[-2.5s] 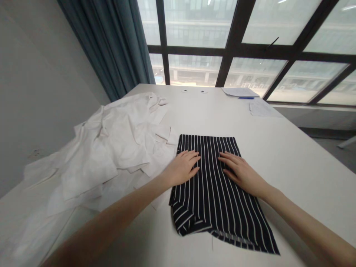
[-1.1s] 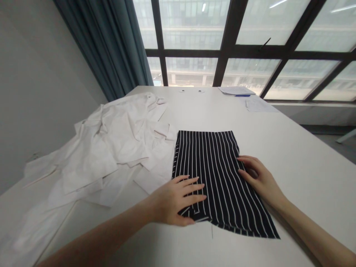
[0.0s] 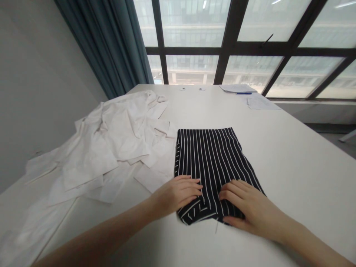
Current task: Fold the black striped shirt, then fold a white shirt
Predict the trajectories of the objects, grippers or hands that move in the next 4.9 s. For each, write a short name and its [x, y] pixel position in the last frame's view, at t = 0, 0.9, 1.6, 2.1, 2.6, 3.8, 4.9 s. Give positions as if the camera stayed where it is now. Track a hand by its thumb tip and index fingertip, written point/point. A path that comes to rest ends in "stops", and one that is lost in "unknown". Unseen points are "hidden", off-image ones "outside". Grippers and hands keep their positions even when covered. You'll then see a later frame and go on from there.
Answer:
left hand: [196, 198]/[202, 197] [182, 171]/[186, 169] [183, 168]/[184, 171] [178, 165]/[186, 161] [181, 153]/[187, 148] [172, 147]/[179, 147] [178, 150]/[183, 155]
right hand: [225, 212]/[221, 204] [232, 193]/[227, 197] [232, 213]/[222, 211] [236, 181]/[229, 176] [233, 182]/[226, 176] [244, 172]/[236, 168] [227, 213]/[227, 209]

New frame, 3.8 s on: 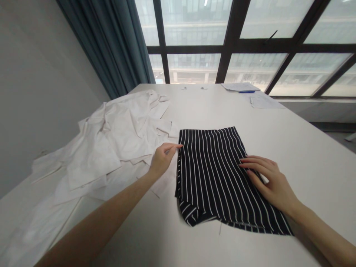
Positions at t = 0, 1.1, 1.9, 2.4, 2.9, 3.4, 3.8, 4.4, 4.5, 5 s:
left hand: [175, 147]/[181, 146] [181, 150]/[185, 155] [181, 152]/[185, 149] [178, 155]/[184, 152] [182, 156]/[186, 148] [211, 196]/[219, 182] unknown
right hand: [248, 173]/[240, 168] [230, 214]/[230, 210] [236, 203]/[232, 207] [236, 200]/[229, 200] [237, 193]/[229, 167] [240, 193]/[232, 167] [230, 165]/[223, 154] [217, 142]/[215, 132] [218, 141]/[216, 133] [219, 154]/[214, 144]

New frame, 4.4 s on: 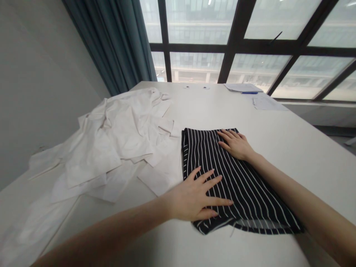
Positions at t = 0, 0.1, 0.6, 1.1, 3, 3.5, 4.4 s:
black striped shirt: [228, 178] [228, 178] [226, 180] [230, 180] [327, 155] [315, 154] [315, 154]
white button-up shirt: [121, 136] [121, 136] [121, 136] [121, 136] [121, 136] [121, 136] [148, 131]
left hand: [218, 216]/[233, 202] [219, 218]/[233, 201] [208, 157]/[209, 145] [196, 146]/[196, 135] [193, 145]/[194, 138] [186, 141]/[188, 132] [153, 98]/[150, 112]
right hand: [219, 142]/[218, 133] [220, 142]/[218, 133] [221, 155]/[216, 144] [224, 155]/[219, 145] [284, 140]/[281, 134] [222, 146]/[218, 141] [224, 146]/[222, 133]

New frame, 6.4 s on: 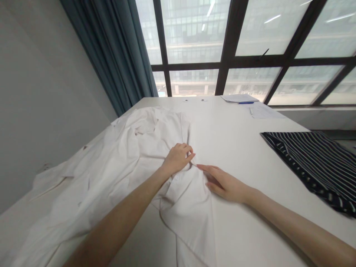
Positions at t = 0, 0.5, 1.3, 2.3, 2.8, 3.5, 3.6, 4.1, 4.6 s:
white button-up shirt: [172, 174] [161, 155] [153, 159] [144, 152] [151, 152] [162, 163] [161, 163] [159, 160] [163, 164]
left hand: [193, 155]/[192, 155] [151, 136]/[151, 131] [145, 135]/[152, 131] [127, 125]/[126, 125] [130, 131]/[137, 125] [150, 118]/[152, 121] [148, 120]/[150, 124] [137, 133]/[148, 126] [162, 141]/[160, 139]
right hand: [209, 183]/[198, 166] [209, 168]/[201, 161] [180, 155]/[175, 150] [196, 143]/[197, 145] [218, 136]/[217, 138] [189, 136]/[190, 127] [190, 137]/[193, 126] [193, 139]/[194, 129] [189, 145]/[186, 135]

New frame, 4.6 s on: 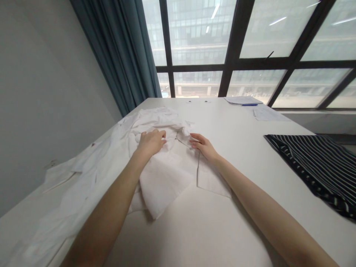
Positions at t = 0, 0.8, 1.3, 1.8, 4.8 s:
white button-up shirt: [167, 163] [172, 159] [158, 154] [142, 159] [221, 171]
left hand: [166, 141]/[165, 139] [161, 122]/[158, 128] [147, 132]/[149, 127] unknown
right hand: [193, 145]/[190, 135] [191, 138]/[192, 130] [195, 139]/[193, 135] [182, 142]/[180, 138] [247, 131]/[245, 130]

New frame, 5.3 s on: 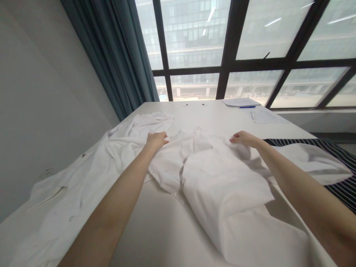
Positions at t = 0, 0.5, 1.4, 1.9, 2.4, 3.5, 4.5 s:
white button-up shirt: [220, 178] [219, 163] [223, 170] [229, 189] [205, 201] [205, 189] [202, 194]
left hand: [167, 141]/[166, 138] [173, 118]/[168, 110] [200, 210]/[202, 197] [166, 185]/[172, 189] [149, 183]/[154, 185] [176, 149]/[180, 145] [152, 140]/[157, 136]
right hand: [229, 140]/[233, 142] [247, 119]/[245, 111] [250, 223]/[242, 225] [308, 182]/[303, 181] unknown

